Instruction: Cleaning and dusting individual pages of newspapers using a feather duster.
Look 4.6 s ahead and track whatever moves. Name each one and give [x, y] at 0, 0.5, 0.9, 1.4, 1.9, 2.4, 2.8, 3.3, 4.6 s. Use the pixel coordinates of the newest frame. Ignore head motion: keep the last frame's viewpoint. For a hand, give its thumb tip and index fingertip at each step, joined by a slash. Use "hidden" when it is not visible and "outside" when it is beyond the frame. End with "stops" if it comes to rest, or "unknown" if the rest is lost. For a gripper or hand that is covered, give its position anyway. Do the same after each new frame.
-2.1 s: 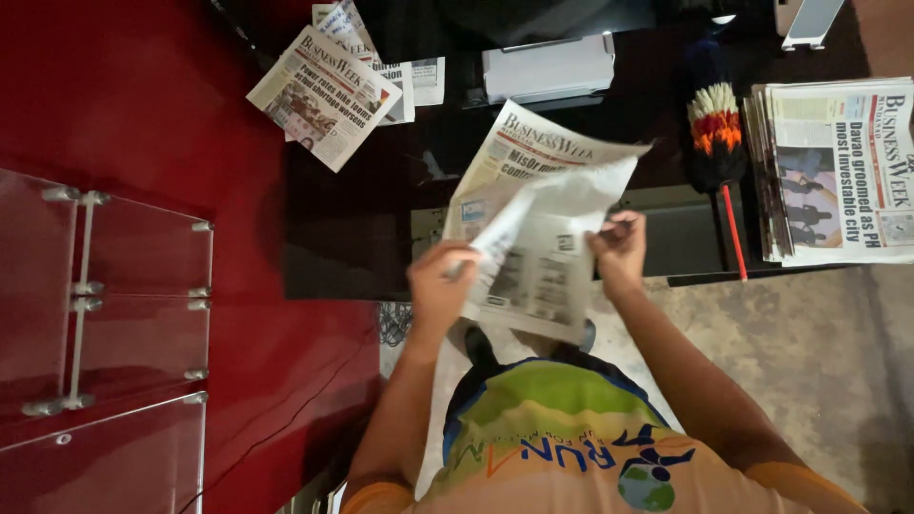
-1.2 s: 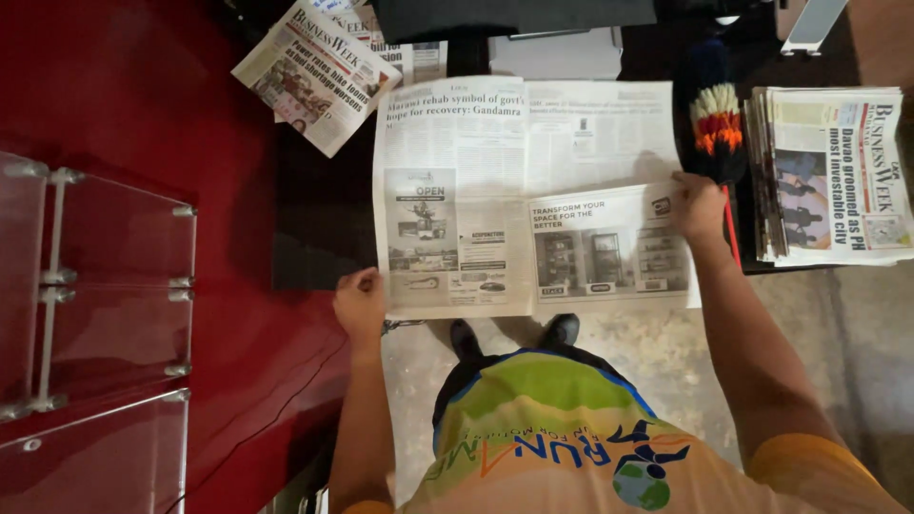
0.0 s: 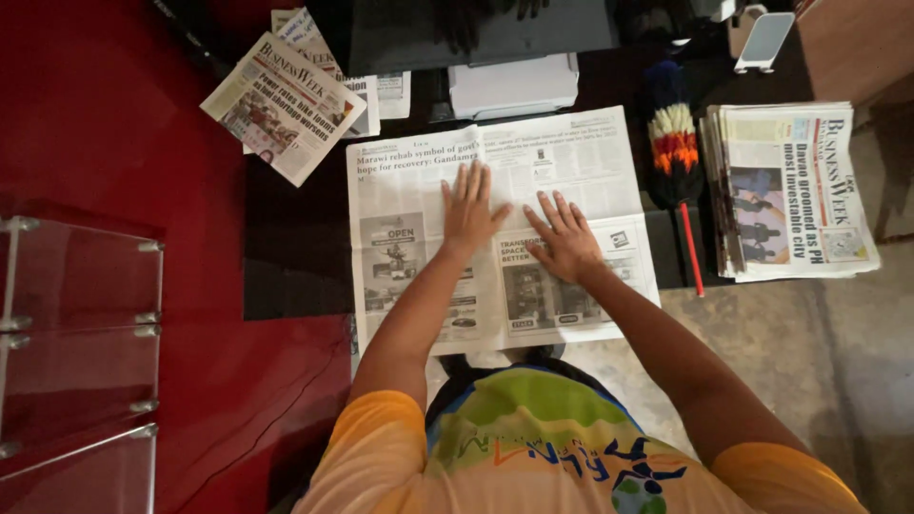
multicolored feather duster with red handle: [674, 154] [674, 154] [674, 154] [687, 157] [671, 169] [490, 195] [342, 217] [357, 283] [385, 313]
left hand: [513, 205]/[484, 164] [513, 159]/[484, 122] [525, 217]/[494, 176] [529, 253]/[498, 211] [575, 279]/[555, 230] [467, 290]/[463, 261] [376, 301]/[368, 287] [401, 357]/[397, 350] [416, 412]/[408, 402]
right hand: [527, 245]/[527, 206] [528, 240]/[528, 200] [529, 243]/[528, 204] [683, 216]/[718, 188] [610, 240]/[608, 230] [541, 251]/[539, 215] stops

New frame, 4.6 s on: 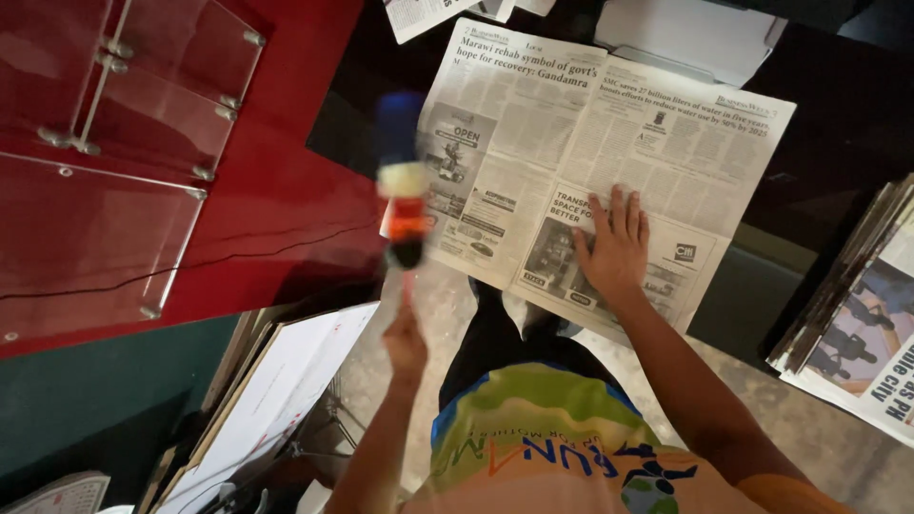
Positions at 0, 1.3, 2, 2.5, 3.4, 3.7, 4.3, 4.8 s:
multicolored feather duster with red handle: [407, 218] [533, 140] [461, 136] [543, 142] [731, 195] [566, 221] [584, 273] [568, 306]
left hand: [389, 316]/[388, 305] [469, 219]/[477, 191] [417, 220]/[423, 212] [501, 256]/[507, 221] [536, 234]/[550, 192] [538, 229]/[553, 183] [542, 234]/[558, 190] [541, 231]/[554, 196]
right hand: [576, 230]/[594, 195] [580, 241]/[600, 202] [577, 237]/[594, 202] [516, 227]/[528, 202] [708, 259]/[702, 267] [579, 293]/[581, 273] [586, 357]/[590, 344] [550, 379]/[558, 373]

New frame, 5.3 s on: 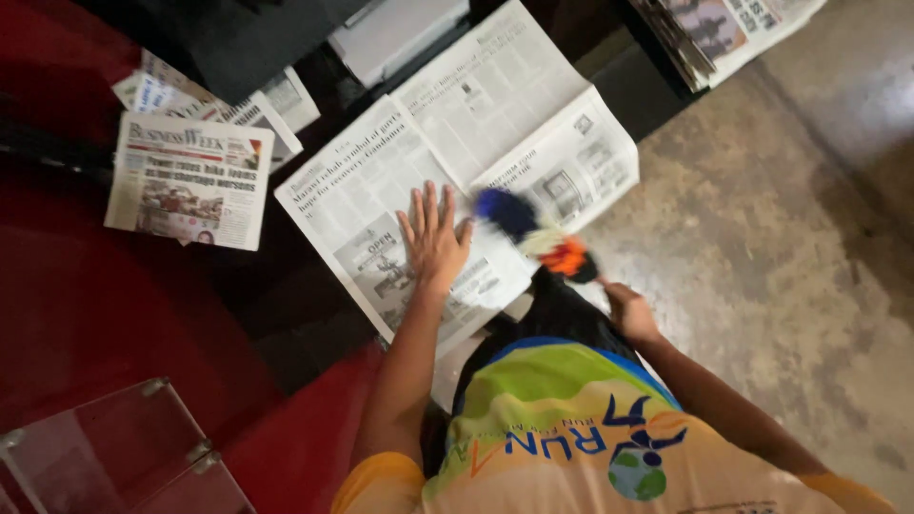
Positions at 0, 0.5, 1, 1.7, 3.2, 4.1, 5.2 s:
multicolored feather duster with red handle: [561, 254] [552, 203] [551, 166] [563, 56] [646, 58] [618, 1] outside
left hand: [469, 228]/[446, 183] [469, 219]/[443, 182] [466, 217]/[441, 183] [463, 217]/[441, 185] [470, 214]/[442, 186] [633, 236]/[649, 215] [614, 190]/[606, 192]
right hand: [609, 298]/[601, 284] [625, 254]/[607, 230] [616, 206]/[612, 202] [598, 113]/[593, 102] [677, 123]/[672, 106] [641, 82]/[647, 59] [647, 73]/[652, 49]

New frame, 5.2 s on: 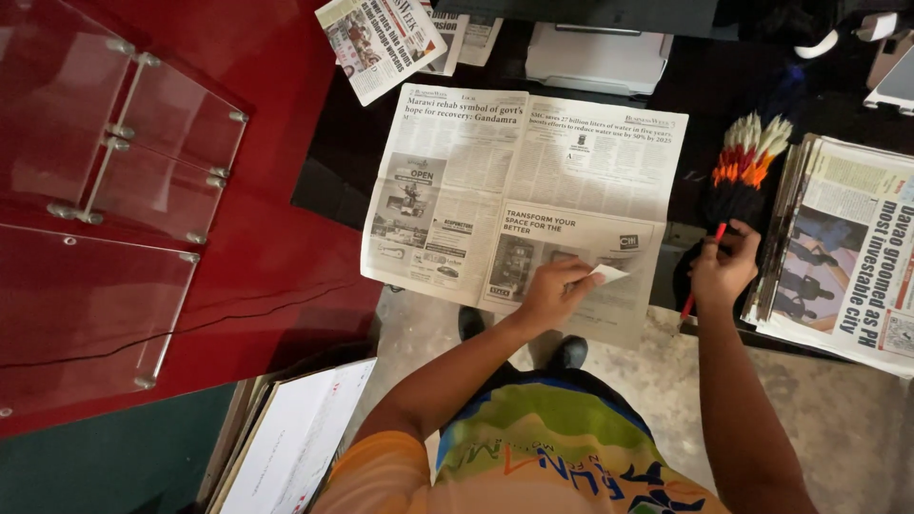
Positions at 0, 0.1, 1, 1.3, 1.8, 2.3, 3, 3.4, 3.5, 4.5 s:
multicolored feather duster with red handle: [743, 167] [742, 167] [728, 163] [726, 159] [712, 163] [517, 165] [401, 168] [477, 174] [459, 169] [345, 208]
left hand: [601, 281]/[596, 279] [599, 277]/[594, 277] [389, 235]/[402, 232] [351, 252]/[364, 241] [373, 276]/[357, 262] [515, 235]/[516, 237] [401, 218]/[401, 227] [452, 222]/[452, 229] [439, 219]/[439, 224] [355, 260]/[359, 262]
right hand: [712, 238]/[730, 224] [712, 239]/[731, 224] [706, 233]/[723, 220] [706, 229]/[722, 219] [694, 253]/[709, 234] [525, 263]/[525, 234] [546, 216]/[551, 184] stops

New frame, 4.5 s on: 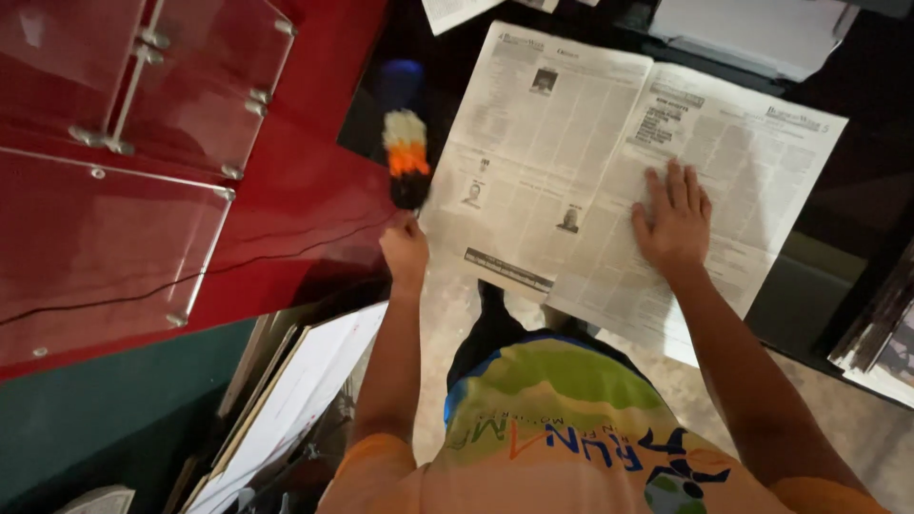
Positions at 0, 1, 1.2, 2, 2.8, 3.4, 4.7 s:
multicolored feather duster with red handle: [408, 158] [515, 252] [514, 279] [514, 242] [514, 193] [564, 163] [557, 125]
left hand: [410, 218]/[414, 221] [466, 299]/[467, 302] [474, 320]/[479, 317] [473, 288]/[477, 283] [482, 244]/[483, 237] [523, 210]/[523, 205] [519, 175]/[517, 177]

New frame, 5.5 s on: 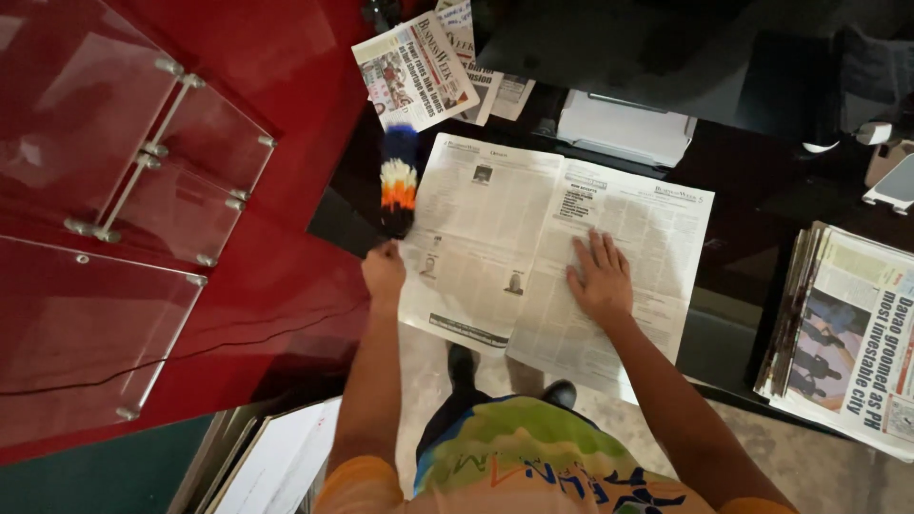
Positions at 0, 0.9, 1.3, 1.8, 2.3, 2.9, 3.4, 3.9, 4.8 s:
multicolored feather duster with red handle: [398, 196] [485, 297] [391, 297] [432, 335] [452, 271] [464, 220] [490, 214] [456, 205] [553, 249]
left hand: [398, 244]/[398, 248] [442, 335]/[444, 338] [396, 348]/[402, 350] [415, 378]/[416, 377] [423, 321]/[421, 325] [443, 267]/[440, 275] [456, 252]/[450, 257] [461, 256]/[461, 275] [508, 291]/[524, 258]
right hand: [570, 269]/[578, 239] [566, 271]/[572, 239] [563, 270]/[572, 240] [564, 270]/[572, 239] [565, 271]/[573, 240] [566, 268]/[573, 237] [569, 270]/[576, 239] [545, 269]/[558, 244] [545, 331]/[554, 299]

